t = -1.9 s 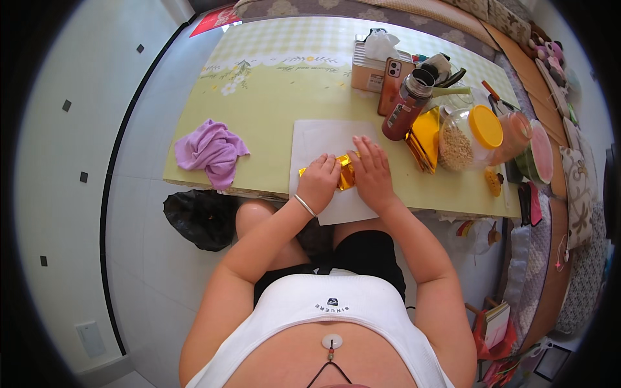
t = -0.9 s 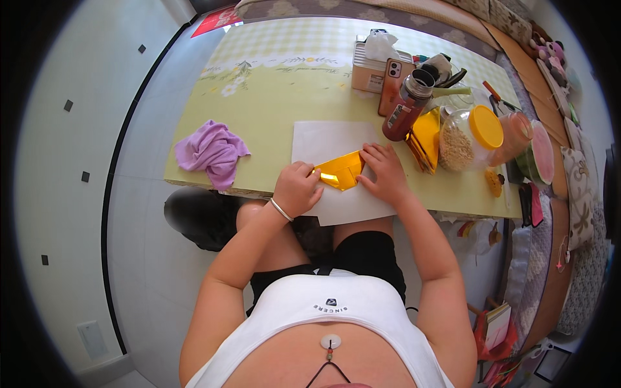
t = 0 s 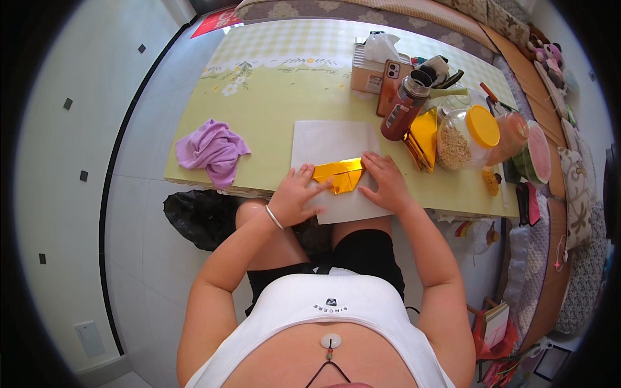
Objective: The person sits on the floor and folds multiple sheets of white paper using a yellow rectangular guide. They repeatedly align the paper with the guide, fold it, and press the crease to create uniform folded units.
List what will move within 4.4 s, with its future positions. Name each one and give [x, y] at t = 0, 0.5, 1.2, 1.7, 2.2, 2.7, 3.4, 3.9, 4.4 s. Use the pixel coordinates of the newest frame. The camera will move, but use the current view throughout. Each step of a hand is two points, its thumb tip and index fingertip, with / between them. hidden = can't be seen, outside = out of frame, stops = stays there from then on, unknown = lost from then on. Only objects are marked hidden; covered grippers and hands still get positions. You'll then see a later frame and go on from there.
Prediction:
folded gold foil paper piece: [340, 175] [340, 174] [335, 147] [332, 153] [340, 164] [390, 152] [424, 132] stops
gold foil sheet with white back: [335, 159] [335, 159] [335, 159] [335, 159] [335, 159] [335, 159] [335, 159] [352, 165] [335, 160]
left hand: [322, 210]/[330, 177] [317, 178]/[315, 161] [306, 155]/[302, 151] [298, 155]/[299, 151] [309, 172]/[307, 169] [378, 178]/[377, 176] [426, 156]/[422, 161] [317, 184]/[316, 177] [298, 186]/[305, 170]
right hand: [362, 188]/[364, 159] [365, 172]/[363, 158] [367, 157]/[368, 153] [367, 161]/[364, 157] [370, 166]/[369, 167] [368, 186]/[364, 178] [361, 189]/[367, 173] [354, 212]/[350, 192] [356, 201]/[355, 197]

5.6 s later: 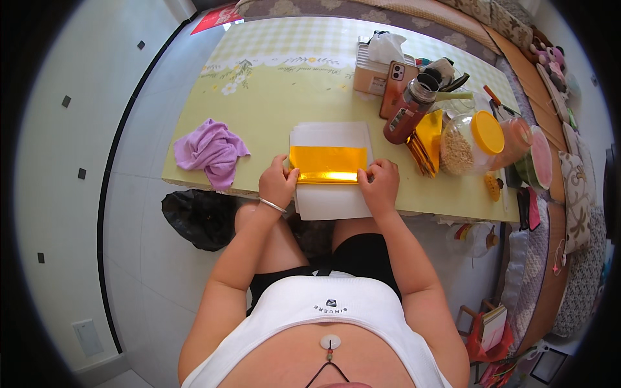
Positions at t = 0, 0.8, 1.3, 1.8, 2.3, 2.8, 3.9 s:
gold foil sheet with white back: [328, 165] [330, 166] [326, 168] [331, 167] [331, 171] [338, 171] [348, 185]
left hand: [296, 170]/[285, 156] [302, 174]/[312, 158] [302, 214]/[294, 173] [300, 161]/[295, 151] [296, 164]/[298, 161] [306, 163]/[306, 165] [314, 181]/[306, 183]
right hand: [361, 172]/[368, 177] [359, 174]/[368, 174] [342, 206]/[357, 171] [359, 171]/[368, 152] [366, 157]/[366, 154] [375, 155]/[375, 160] [382, 186]/[389, 189]

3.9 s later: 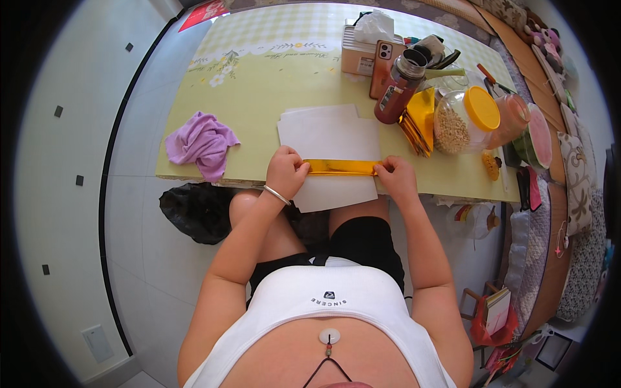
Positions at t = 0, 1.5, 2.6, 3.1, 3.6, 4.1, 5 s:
gold foil sheet with white back: [340, 168] [340, 170] [326, 144] [326, 144] [330, 153] [330, 150] [327, 144]
left hand: [306, 167]/[298, 169] [324, 182]/[321, 164] [338, 204]/[339, 176] [314, 205]/[317, 174] [309, 174]/[307, 169] [305, 145]/[298, 144] [336, 202]/[327, 157]
right hand: [377, 168]/[384, 171] [376, 183]/[375, 170] [351, 202]/[349, 171] [356, 191]/[350, 172] [359, 161]/[363, 159] [357, 142]/[364, 147] [330, 183]/[333, 150]

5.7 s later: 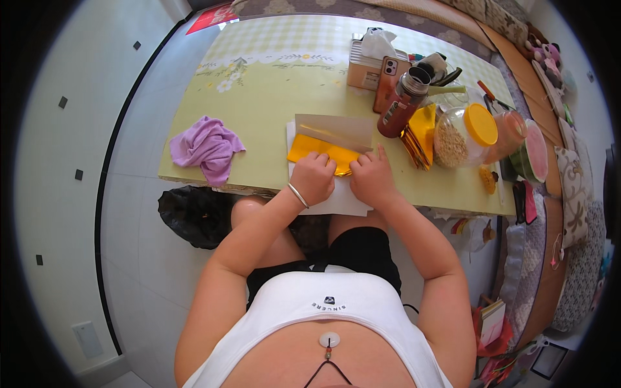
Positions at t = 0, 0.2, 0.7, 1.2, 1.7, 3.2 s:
left hand: [330, 176]/[331, 168] [330, 173]/[329, 167] [335, 174]/[331, 169] [335, 172]/[331, 166] [337, 166]/[330, 167] [307, 182]/[308, 160]
right hand: [356, 176]/[356, 169] [349, 179]/[348, 168] [353, 173]/[351, 167] [356, 172]/[354, 167] [347, 161]/[351, 155] [334, 199]/[329, 173]

